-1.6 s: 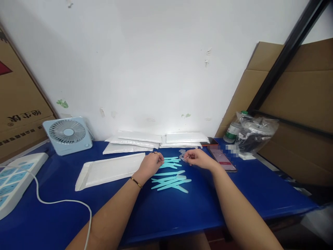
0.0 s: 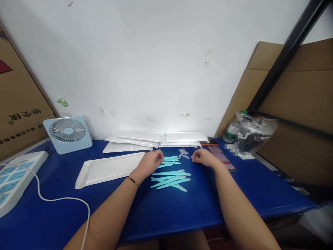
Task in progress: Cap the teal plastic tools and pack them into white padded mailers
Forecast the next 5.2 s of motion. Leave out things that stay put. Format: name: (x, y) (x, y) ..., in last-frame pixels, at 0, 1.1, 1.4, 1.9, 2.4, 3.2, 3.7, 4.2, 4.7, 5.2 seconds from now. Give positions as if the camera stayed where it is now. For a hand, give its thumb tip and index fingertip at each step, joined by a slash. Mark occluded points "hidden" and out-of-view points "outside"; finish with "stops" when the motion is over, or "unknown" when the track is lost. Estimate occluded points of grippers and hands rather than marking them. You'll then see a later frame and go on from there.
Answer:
left hand: (163, 160)/(162, 160) (160, 168)/(159, 168) (162, 167)/(160, 168) (162, 162)/(160, 162) (168, 169)/(165, 169) (161, 163)/(162, 161) (162, 161)/(162, 160) (163, 164)/(163, 162) (165, 165)/(163, 164) (163, 167)/(161, 168)
right hand: (193, 161)/(193, 160) (188, 157)/(189, 158) (189, 158)/(188, 158) (181, 158)/(183, 155) (180, 166)/(180, 164) (187, 157)/(184, 157) (180, 158)/(179, 153) (191, 150)/(189, 149) (185, 158)/(185, 158) (184, 157)/(185, 157)

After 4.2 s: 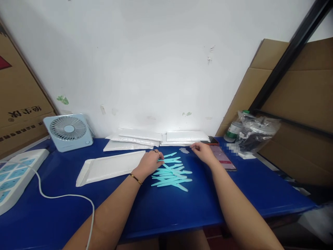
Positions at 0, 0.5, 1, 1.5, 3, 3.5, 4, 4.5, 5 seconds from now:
left hand: (164, 162)/(164, 161) (166, 164)/(163, 162) (163, 165)/(162, 167) (162, 160)/(161, 161) (163, 160)/(161, 159) (165, 162)/(168, 159) (165, 164)/(169, 164) (169, 163)/(168, 157) (171, 165)/(170, 159)
right hand: (192, 149)/(190, 148) (185, 157)/(186, 157) (185, 156)/(186, 156) (182, 152)/(182, 153) (188, 153)/(187, 154) (186, 158)/(182, 156) (180, 160)/(178, 161) (185, 153)/(181, 153) (179, 157)/(177, 158)

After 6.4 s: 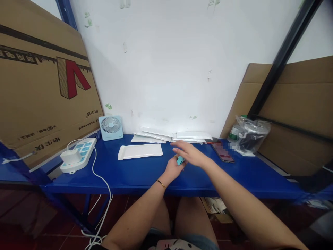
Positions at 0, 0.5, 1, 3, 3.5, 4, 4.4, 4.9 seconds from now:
white padded mailer: (140, 151) (140, 151) (147, 149) hidden (178, 158) (175, 163) (194, 153) (195, 159)
bunch of teal plastic tools: (181, 160) (204, 160) (204, 160) (203, 145) (200, 155) hidden hidden hidden
left hand: (186, 161)/(185, 159) (168, 162)/(164, 146) (152, 143)/(151, 142) unknown
right hand: (176, 149)/(171, 145) (196, 154)/(195, 157) (195, 155)/(193, 153) (207, 133)/(201, 133) (205, 144)/(201, 143) (198, 162)/(200, 167) (216, 142)/(217, 146) (212, 154)/(213, 154)

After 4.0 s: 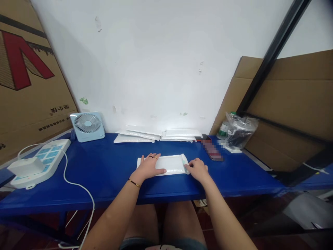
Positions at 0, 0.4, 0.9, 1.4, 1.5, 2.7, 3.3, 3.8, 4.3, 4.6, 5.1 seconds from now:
white padded mailer: (163, 165) (184, 155) (185, 160) (188, 156) (188, 155) (180, 130) stops
white padded mailer: (144, 130) (144, 130) (144, 130) (144, 130) (144, 130) (139, 126) (150, 148) (152, 139) (148, 129) (138, 117) (123, 148)
bunch of teal plastic tools: hidden hidden hidden hidden hidden hidden hidden hidden (171, 150) (163, 152) (169, 154)
left hand: (166, 171)/(161, 154) (155, 152)/(154, 146) (175, 178)/(176, 164) (169, 157)/(170, 156) (169, 152)/(169, 154) unknown
right hand: (187, 164)/(189, 168) (206, 142)/(207, 147) (201, 154)/(203, 154) (202, 157)/(201, 154) (205, 150)/(202, 148) (159, 131)/(156, 131) (172, 150)/(168, 150) (170, 163)/(170, 142) (168, 159)/(166, 149) (168, 159)/(166, 149) (178, 147)/(176, 144)

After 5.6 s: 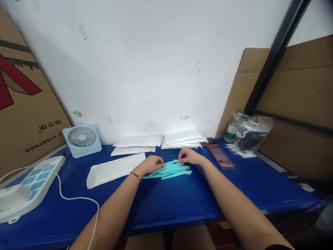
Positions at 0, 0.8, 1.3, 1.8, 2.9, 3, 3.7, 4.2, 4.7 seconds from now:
left hand: (166, 165)/(164, 166) (165, 160)/(165, 161) (159, 160)/(157, 158) (164, 165)/(161, 164) (162, 160)/(161, 158) (163, 159)/(162, 158) (163, 161)/(162, 162) (164, 162)/(163, 162) (159, 156)/(159, 159)
right hand: (178, 161)/(179, 161) (183, 162)/(184, 161) (182, 155)/(182, 155) (172, 164)/(174, 164) (180, 156)/(181, 156) (181, 158)/(182, 157) (181, 161)/(182, 161) (184, 169)/(184, 167) (183, 154)/(184, 156)

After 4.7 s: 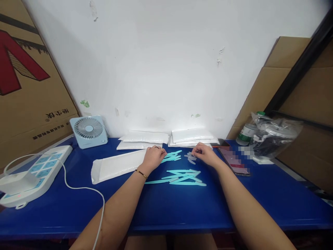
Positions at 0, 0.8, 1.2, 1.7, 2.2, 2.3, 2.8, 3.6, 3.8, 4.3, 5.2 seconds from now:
teal plastic tool: (160, 181) (160, 181) (160, 181) (160, 181) (160, 181) (160, 181) (160, 181) (160, 181) (160, 181) (176, 163) hidden
teal plastic tool: (188, 183) (188, 183) (188, 183) (188, 183) (188, 183) (188, 183) (188, 183) (188, 183) (188, 183) (188, 183) (179, 160)
left hand: (167, 154)/(166, 157) (174, 165)/(173, 168) (170, 160)/(168, 159) (171, 159)/(168, 161) (173, 159)/(173, 152) (176, 160)/(176, 157) (171, 161)/(171, 157) (169, 156)/(168, 157) (169, 174)/(167, 167) (172, 165)/(170, 165) (172, 163)/(171, 165)
right hand: (192, 154)/(193, 156) (191, 167)/(192, 165) (191, 166)/(192, 163) (190, 160)/(193, 160) (192, 172)/(194, 168) (190, 168)/(192, 166) (192, 166)/(194, 164) (193, 155)/(194, 156) (191, 157)/(191, 156) (185, 162)/(185, 164) (187, 162)/(184, 160)

